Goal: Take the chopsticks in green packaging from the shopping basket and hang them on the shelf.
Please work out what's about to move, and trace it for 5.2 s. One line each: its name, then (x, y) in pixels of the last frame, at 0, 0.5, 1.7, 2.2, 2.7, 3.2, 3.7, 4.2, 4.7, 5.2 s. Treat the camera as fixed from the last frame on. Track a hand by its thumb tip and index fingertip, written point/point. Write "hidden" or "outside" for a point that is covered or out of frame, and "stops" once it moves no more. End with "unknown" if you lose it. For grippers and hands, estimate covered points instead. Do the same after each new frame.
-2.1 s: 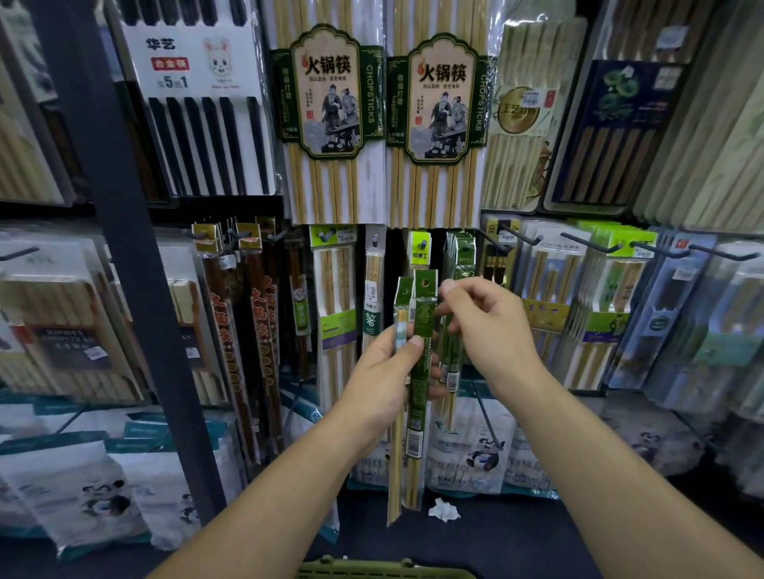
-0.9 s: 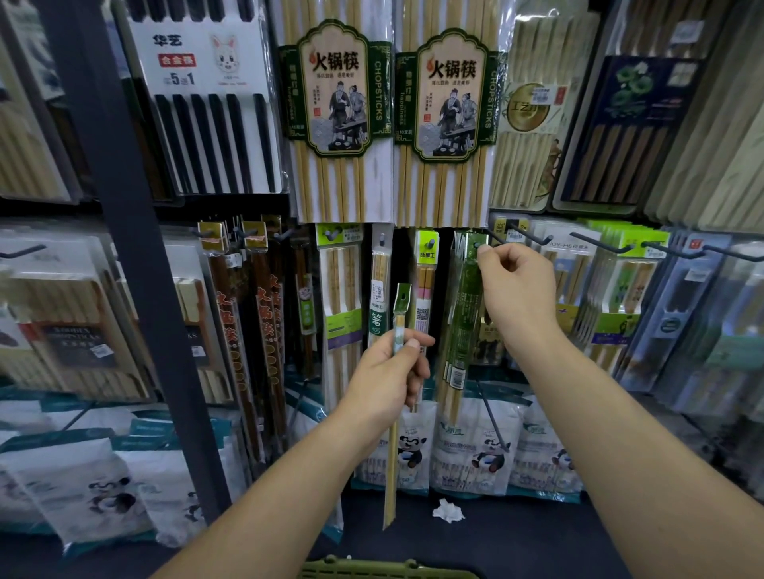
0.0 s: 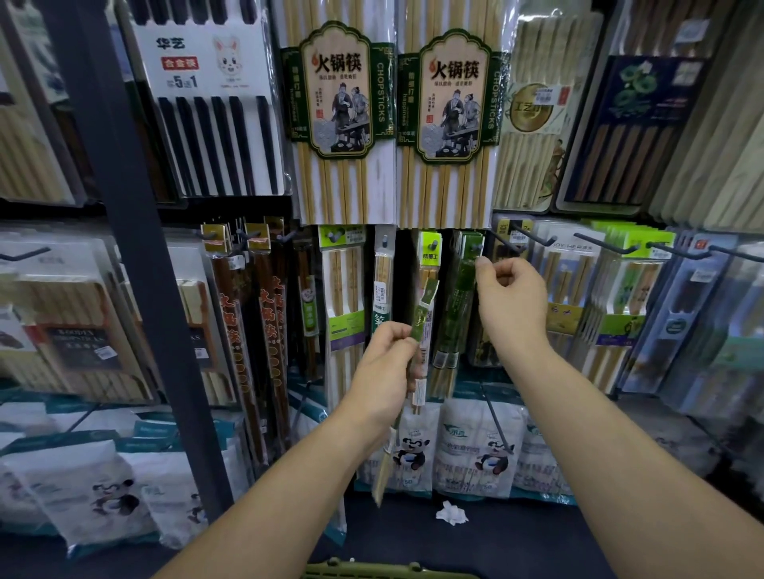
green chopstick pack: (454, 316) (470, 335) hidden hidden hidden hidden hidden hidden hidden hidden
green chopstick pack: (403, 388) (456, 358) (470, 303) (466, 275) (459, 305) hidden hidden hidden hidden hidden
left hand: (407, 343)/(420, 340) (464, 306)/(464, 307) (463, 291)/(446, 279) (461, 279)/(445, 274) (418, 450)/(423, 438) (259, 576)/(247, 576) outside outside outside outside
right hand: (484, 254)/(480, 281) (487, 251)/(475, 268) (474, 282)/(467, 267) (469, 282)/(454, 272) (458, 463)/(455, 463) outside outside outside outside outside

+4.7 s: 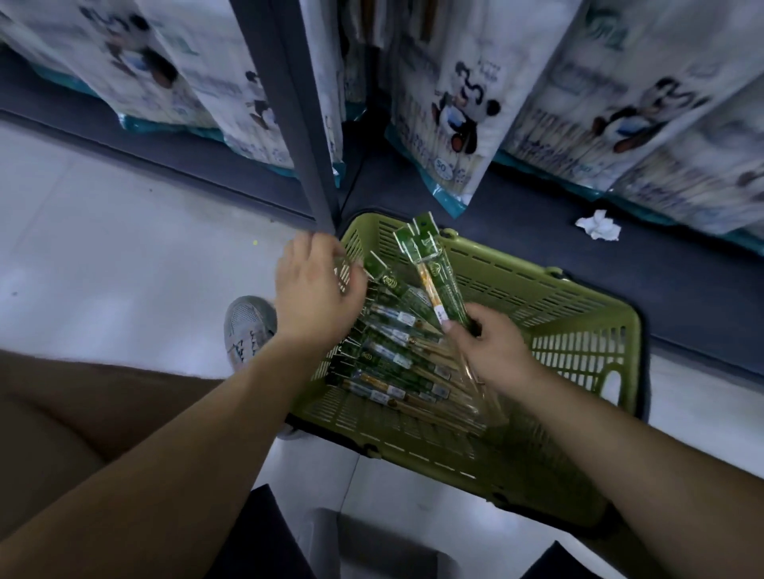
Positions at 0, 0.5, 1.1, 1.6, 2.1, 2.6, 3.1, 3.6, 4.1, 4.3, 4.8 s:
bunch of green chopstick packs: (451, 313) (361, 302) (330, 285) (337, 283) (359, 309) (365, 311) (350, 297) (349, 297) (370, 316) (406, 323) (591, 253)
handful of green chopstick packs: hidden hidden (401, 359) (404, 355) (412, 303) hidden hidden hidden hidden hidden hidden
handful of green chopstick packs: hidden hidden hidden hidden hidden hidden (405, 368) (404, 372) (440, 337) (464, 315) hidden
left hand: (357, 261)/(343, 258) (378, 268)/(384, 280) (353, 258)/(346, 272) (353, 254)/(346, 269) (375, 277)/(377, 289) (385, 288)/(389, 277) (367, 279)/(364, 281) (370, 276)/(365, 276) (392, 287)/(381, 288) (443, 280)/(395, 269) (704, 187)/(586, 144)
right hand: (442, 320)/(444, 328) (394, 324)/(394, 295) (403, 372)/(414, 345) (414, 367)/(418, 353) (407, 315)/(410, 316) (376, 317)/(387, 295) (401, 377)/(405, 360) (404, 378)/(412, 373) (438, 340)/(446, 337) (457, 318)/(470, 319) (647, 251)/(625, 190)

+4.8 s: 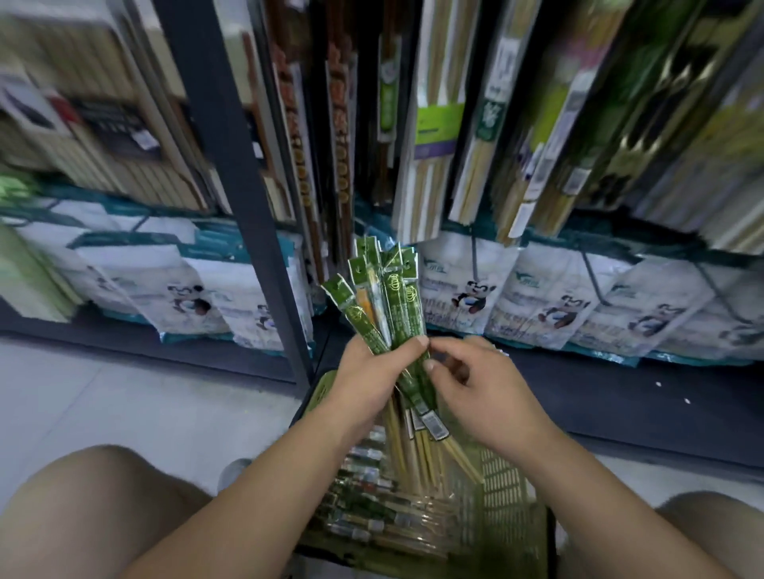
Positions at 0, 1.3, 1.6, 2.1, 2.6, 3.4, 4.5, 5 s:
bunch of green chopstick packs: (400, 364) (557, 183) (560, 180) (561, 177) (565, 175) (570, 181) (545, 180) (556, 185)
green chopstick pack: hidden (762, 143) outside (740, 133) (700, 104) outside outside hidden
green chopstick pack: hidden hidden hidden hidden hidden (617, 181) (648, 145) (672, 85)
left hand: (429, 338)/(410, 324) (636, 115)/(553, 106) (650, 112)/(563, 107) (653, 99)/(559, 95) (674, 90)/(563, 92) (640, 131)/(658, 88) (618, 123)/(587, 111) (614, 140)/(631, 108)
right hand: (425, 361)/(413, 341) outside outside outside/(748, 17) outside/(687, 41) outside/(681, 15) outside/(695, 26) outside

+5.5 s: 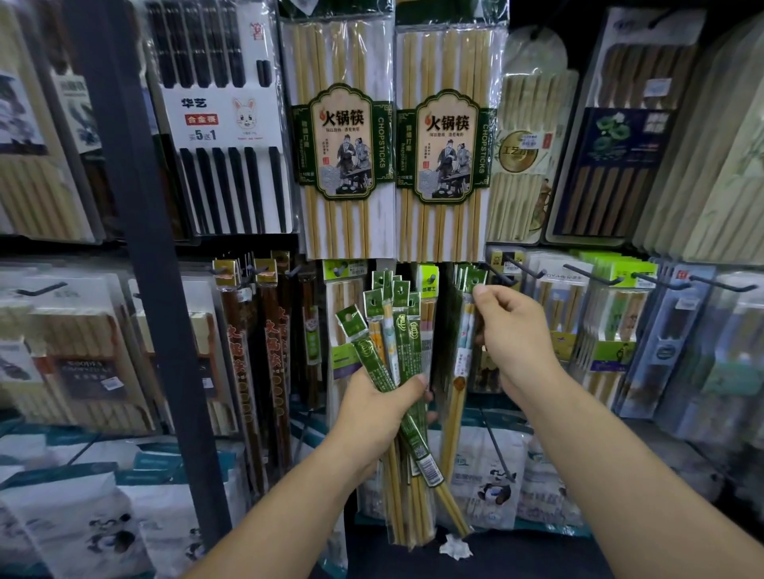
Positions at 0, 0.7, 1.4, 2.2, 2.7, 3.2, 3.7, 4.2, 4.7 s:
green chopstick pack: (460, 380) (470, 366) (464, 352) hidden hidden hidden hidden hidden hidden
green chopstick pack: hidden hidden (439, 412) (472, 376) (466, 365) (461, 356) hidden hidden hidden
green chopstick pack: hidden hidden hidden hidden hidden (435, 410) (465, 376) (463, 364) (462, 356)
green chopstick pack: hidden hidden hidden hidden hidden hidden hidden (423, 384) (433, 397)
left hand: (421, 377)/(420, 380) (426, 378)/(423, 376) (435, 382)/(433, 359) (427, 384)/(415, 379) (438, 370)/(405, 365) (437, 377)/(425, 361) (430, 375)/(413, 364) (437, 382)/(414, 364) (448, 385)/(436, 360)
right hand: (479, 285)/(460, 292) (477, 286)/(477, 321) (441, 316)/(431, 317) (484, 282)/(470, 300) (478, 286)/(473, 314) (439, 316)/(432, 333) (481, 286)/(471, 308) (480, 288)/(480, 320) (446, 318)/(441, 325)

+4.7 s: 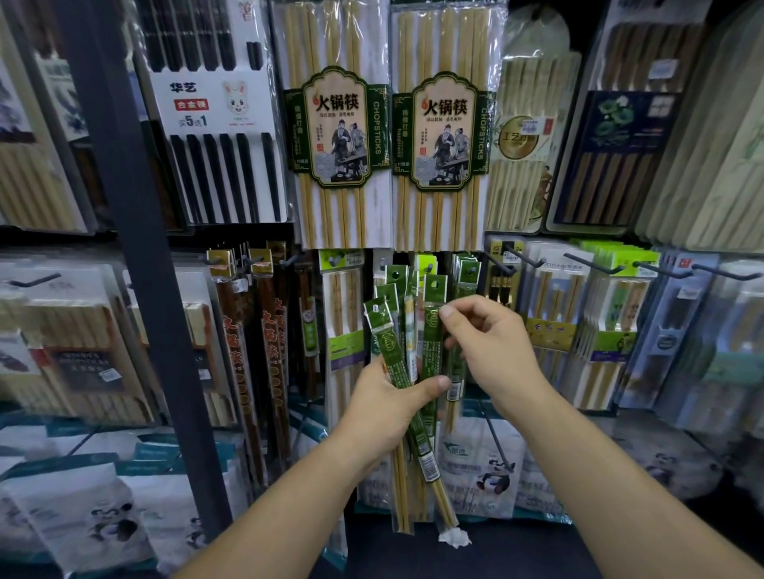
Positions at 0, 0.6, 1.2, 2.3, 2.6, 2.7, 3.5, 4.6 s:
green chopstick pack: (430, 388) (469, 369) (468, 367) hidden hidden hidden hidden hidden
green chopstick pack: hidden hidden (409, 385) (462, 373) (476, 375) (472, 375) (459, 352) (455, 357)
left hand: (446, 375)/(433, 351) (421, 361)/(414, 371) (432, 374)/(419, 371) (444, 373)/(429, 379) (435, 356)/(417, 384) (416, 339)/(416, 376) (430, 350)/(422, 368) (421, 359)/(423, 385)
right hand: (443, 308)/(438, 315) (480, 271)/(471, 289) (476, 281)/(471, 305) (481, 281)/(473, 294) (484, 276)/(478, 287) (484, 277)/(478, 290) (475, 282)/(477, 302) (481, 272)/(470, 291)

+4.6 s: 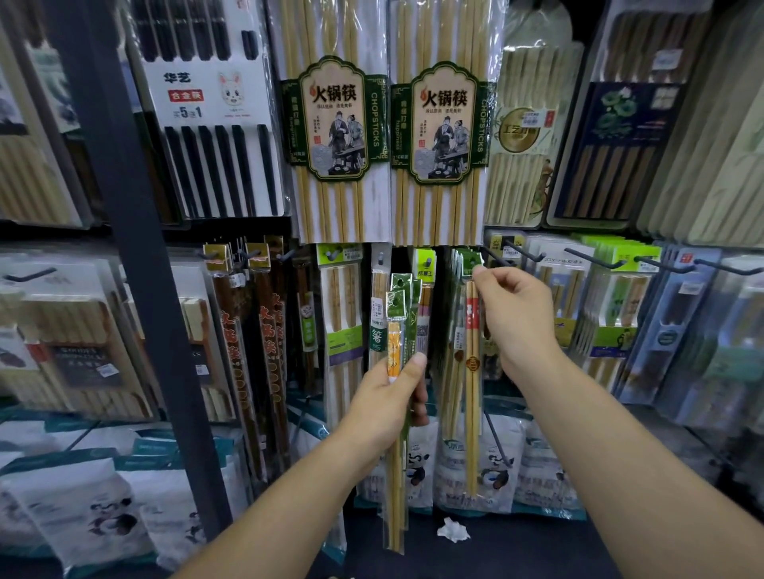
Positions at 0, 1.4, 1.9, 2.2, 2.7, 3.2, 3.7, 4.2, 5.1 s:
green chopstick pack: (472, 370) (449, 332) (455, 342) hidden hidden hidden hidden hidden hidden
green chopstick pack: hidden hidden (423, 366) (449, 375) (455, 365) (467, 347) (453, 342) (453, 342) hidden
green chopstick pack: hidden hidden hidden hidden hidden (419, 371) (423, 386) (477, 370) (463, 336)
left hand: (420, 354)/(422, 380) (414, 342)/(413, 360) (421, 351)/(427, 353) (415, 346)/(420, 347) (411, 348)/(409, 344) (418, 359)/(424, 354) (426, 357)/(435, 345) (413, 355)/(428, 346) (416, 350)/(425, 354)
right hand: (480, 266)/(469, 286) (461, 280)/(463, 304) (438, 297)/(433, 309) (471, 278)/(460, 300) (479, 273)/(470, 298) (476, 269)/(469, 292) (441, 298)/(437, 306) (481, 270)/(468, 293) (467, 285)/(456, 300)

